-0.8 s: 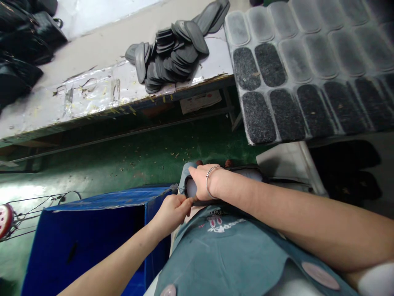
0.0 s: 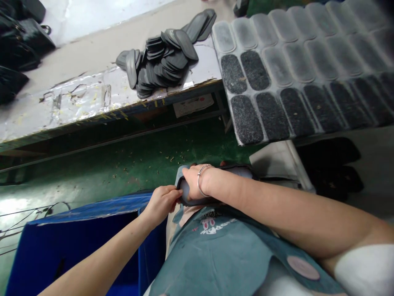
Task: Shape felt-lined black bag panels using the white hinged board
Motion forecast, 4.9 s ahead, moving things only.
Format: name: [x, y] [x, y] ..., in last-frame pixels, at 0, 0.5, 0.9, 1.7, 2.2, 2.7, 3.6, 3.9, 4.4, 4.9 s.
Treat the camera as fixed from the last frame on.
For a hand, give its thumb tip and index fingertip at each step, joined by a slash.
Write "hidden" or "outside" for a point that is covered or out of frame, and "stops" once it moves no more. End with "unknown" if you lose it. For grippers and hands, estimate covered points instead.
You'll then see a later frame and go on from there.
black bag shell: [225, 169] [217, 207] [217, 205] [212, 170] [214, 170] [216, 203] [216, 204] [217, 204] [218, 202] [214, 170]
left hand: [182, 190]/[177, 204] [190, 188]/[180, 171] [185, 181]/[186, 173] [193, 176]/[194, 169] [195, 170]/[194, 176] [191, 212]/[196, 204] [198, 210]/[205, 207] [198, 211]/[204, 208] [198, 207]/[204, 208] [248, 211]/[247, 190]
right hand: [186, 200]/[185, 179] [265, 174]/[266, 173] [256, 177]/[257, 182] [240, 167]/[236, 160] [237, 166]/[235, 165] [234, 201]/[228, 198] [235, 202]/[230, 203] [242, 199]/[234, 199] [240, 199]/[233, 199] [254, 180]/[266, 189]

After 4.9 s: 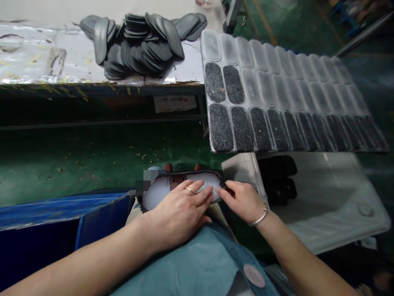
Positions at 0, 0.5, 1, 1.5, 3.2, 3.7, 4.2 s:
white hinged board: [179, 187] [181, 189] [182, 191] [184, 190] [174, 200] [174, 197] [175, 193]
black bag shell: [183, 174] [185, 173] [182, 175] [184, 174] [174, 211] [175, 210] [177, 209]
left hand: [210, 219]/[212, 197] [217, 210]/[221, 191] [157, 189]/[153, 169] [154, 198]/[149, 181] [152, 197]/[147, 188] unknown
right hand: [220, 187]/[229, 197] [223, 184]/[227, 195] [212, 190]/[214, 165] [212, 190]/[210, 169] [144, 185]/[143, 188] [143, 189]/[151, 192] [175, 190]/[168, 163]

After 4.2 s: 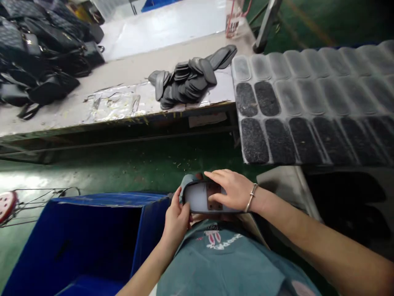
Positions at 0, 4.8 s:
grey oval felt panel: [289, 96] [261, 13]
right hand: [210, 194]/[205, 171] [296, 21]/[279, 19]

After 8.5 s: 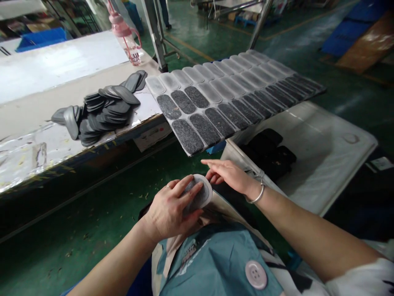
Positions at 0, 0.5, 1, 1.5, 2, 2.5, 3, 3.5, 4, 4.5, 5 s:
black bag shell: [147, 211] [191, 178] [188, 179] [190, 177] [190, 180] [188, 179] [187, 179] [184, 179] [179, 183] [173, 188] [170, 191]
grey oval felt panel: [185, 197] [181, 200] [182, 198] [183, 196] [182, 198] [183, 198] [183, 197] [183, 197] [181, 200] [178, 201] [176, 205]
left hand: [197, 211]/[202, 185] [199, 211]/[199, 189] [199, 207]/[199, 185] [194, 202]/[201, 184] [192, 203]/[201, 184] [192, 201]/[201, 184] [191, 200]/[198, 181] [192, 203]/[196, 181] [191, 202]/[195, 190] [203, 213]/[201, 195] [209, 205]/[210, 199]
right hand: [207, 169]/[199, 165] [210, 182]/[200, 172] [213, 189]/[206, 172] [216, 191]/[209, 182] [216, 201]/[208, 200] [214, 183]/[211, 177] [216, 187]/[207, 175] [218, 199]/[211, 198] [217, 198]/[213, 201] [213, 182]/[208, 177] [213, 185]/[218, 192]

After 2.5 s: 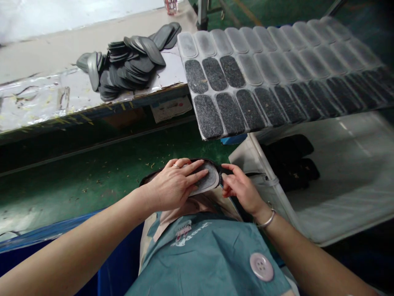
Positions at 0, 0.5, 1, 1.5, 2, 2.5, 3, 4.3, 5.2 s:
black bag shell: [197, 163] [196, 163] [193, 162] [186, 164] [179, 168] [175, 170] [176, 169] stops
grey oval felt panel: [187, 181] [187, 180] [186, 180] [183, 182] [181, 182] stops
left hand: [194, 187]/[210, 172] [194, 186]/[206, 168] [194, 188]/[204, 168] [194, 187]/[201, 176] [204, 202]/[206, 184] [212, 197]/[214, 190] [216, 196]/[211, 196] [164, 215]/[164, 194] [202, 205]/[205, 187]
right hand: [223, 176]/[222, 168] [224, 181]/[219, 165] [222, 193]/[215, 190] [223, 192]/[217, 193] [222, 174]/[218, 167] [222, 177]/[225, 186] [224, 177]/[228, 186] [201, 177]/[205, 150] [207, 175]/[210, 157]

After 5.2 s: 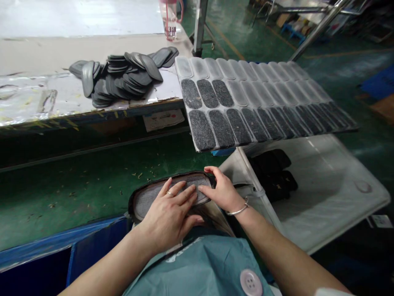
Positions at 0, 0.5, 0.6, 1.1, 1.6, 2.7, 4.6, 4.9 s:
left hand: [197, 218]/[199, 198] [198, 213]/[199, 197] [197, 212]/[199, 198] [193, 213]/[198, 199] [192, 216]/[198, 198] [127, 204]/[133, 196] [138, 211]/[134, 198] [133, 204]/[134, 199]
right hand: [201, 186]/[203, 168] [214, 174]/[204, 170] [211, 175]/[200, 172] [209, 177]/[200, 173] [207, 178]/[202, 172] stops

